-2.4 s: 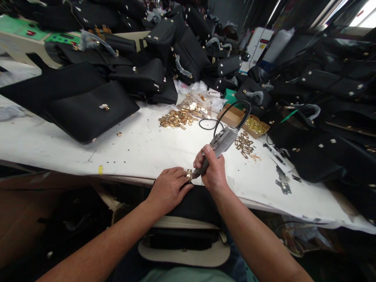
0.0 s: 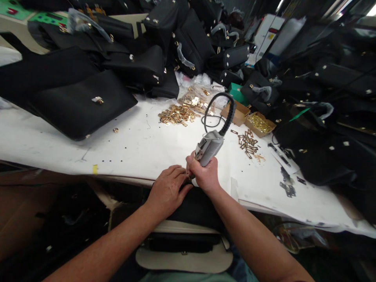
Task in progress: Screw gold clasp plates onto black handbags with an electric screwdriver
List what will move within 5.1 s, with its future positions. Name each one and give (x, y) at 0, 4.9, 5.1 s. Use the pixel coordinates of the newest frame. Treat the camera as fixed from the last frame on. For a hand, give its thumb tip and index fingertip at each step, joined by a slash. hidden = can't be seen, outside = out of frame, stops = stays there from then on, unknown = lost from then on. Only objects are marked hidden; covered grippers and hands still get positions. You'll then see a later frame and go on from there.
grey electric screwdriver: (207, 150) hidden (204, 158)
black handbag with flap tab: (70, 94) (164, 172) (195, 217)
left hand: (190, 185)/(192, 177) (133, 159)/(129, 155) (174, 205)/(168, 184)
right hand: (187, 157)/(192, 168) (254, 189)/(244, 178) (288, 220)/(273, 179)

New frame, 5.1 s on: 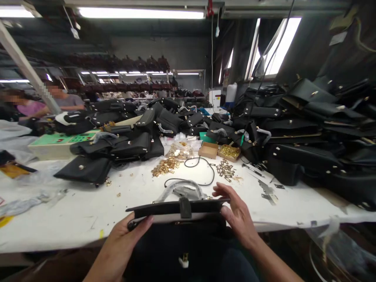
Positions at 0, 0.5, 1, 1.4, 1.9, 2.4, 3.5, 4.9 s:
black handbag with flap tab: (179, 237) (184, 266) (190, 264) (186, 267) (187, 259) (184, 249) (182, 236) (187, 259)
gold clasp plate: hidden hidden hidden hidden hidden hidden (170, 173) (183, 202)
left hand: (155, 216)/(155, 214) (158, 232)/(148, 209) (184, 228)/(193, 221) (182, 229)/(188, 225) (180, 227)/(184, 225) (184, 215)/(182, 223) (181, 213)/(182, 216) (182, 216)/(179, 200)
right hand: (220, 207)/(216, 188) (202, 230)/(206, 240) (200, 226)/(196, 216) (187, 234)/(182, 231) (235, 238)/(232, 238) (188, 189)/(187, 191) (172, 174)/(172, 175) (189, 203)/(186, 202)

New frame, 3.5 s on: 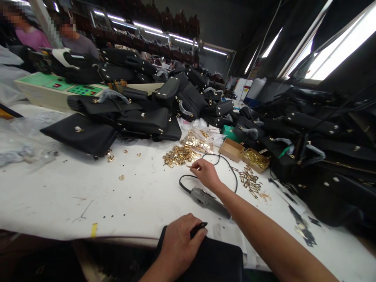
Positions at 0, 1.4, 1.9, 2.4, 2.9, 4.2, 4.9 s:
black handbag with flap tab: (203, 265) outside outside outside outside outside outside
gold clasp plate: (190, 167) (220, 227) (222, 250) (214, 229) (211, 232) (212, 228) (210, 223)
left hand: (203, 230)/(202, 232) (214, 246)/(211, 220) (212, 249)/(219, 233) (209, 239)/(209, 222) (208, 237)/(210, 221) (210, 231)/(212, 229) (210, 225)/(210, 227)
right hand: (192, 169)/(192, 170) (232, 235)/(230, 235) (229, 256)/(233, 233) (221, 233)/(218, 227) (218, 233)/(209, 230) (216, 230)/(211, 223) (215, 224)/(208, 224)

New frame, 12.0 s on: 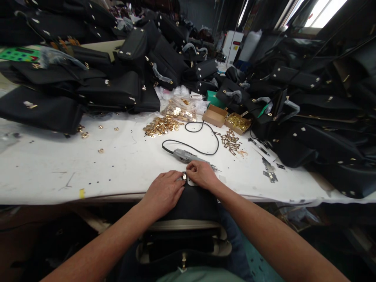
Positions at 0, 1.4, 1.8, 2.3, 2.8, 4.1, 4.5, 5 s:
black handbag with flap tab: (185, 225) (185, 224) (184, 226) (184, 225) (185, 224) (185, 219) (185, 220) (190, 207)
thin gold backing frame: hidden (230, 150) (230, 149) (185, 173) stops
right hand: (188, 172)/(187, 171) (233, 153)/(231, 152) (231, 151)/(231, 151) (186, 172)/(184, 170) (183, 173)/(183, 172) (187, 173)/(185, 175) (187, 173)/(185, 175) (195, 165)/(195, 156)

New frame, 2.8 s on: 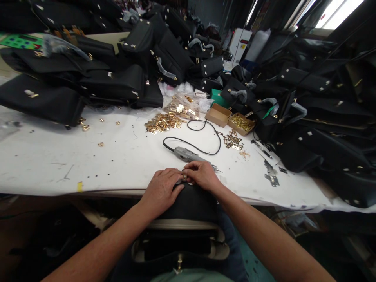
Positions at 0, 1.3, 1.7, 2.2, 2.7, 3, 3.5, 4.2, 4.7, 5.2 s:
grey electric screwdriver: (192, 157) (192, 157) (192, 157) (194, 157) (254, 134) (273, 134) (271, 133) (256, 140) (215, 156) (215, 156)
black handbag with flap tab: (183, 224) (183, 219) (183, 219) (188, 207) (192, 203) (191, 201) (192, 201) (187, 215) (183, 227) (183, 226)
left hand: (182, 185)/(185, 179) (182, 184)/(188, 179) (182, 183)/(188, 179) (181, 185)/(187, 178) (183, 187)/(185, 176) (183, 189)/(184, 177) (183, 190)/(185, 178) (188, 187)/(188, 178) (190, 189)/(189, 179) (187, 187)/(190, 179)
right hand: (184, 172)/(183, 171) (188, 172)/(185, 174) (187, 172)/(185, 174) (195, 164)/(196, 155) (250, 135)/(249, 135) (262, 129)/(262, 134) (260, 130)/(260, 135) (253, 129)/(247, 136) (210, 148)/(208, 155) (209, 148)/(207, 157)

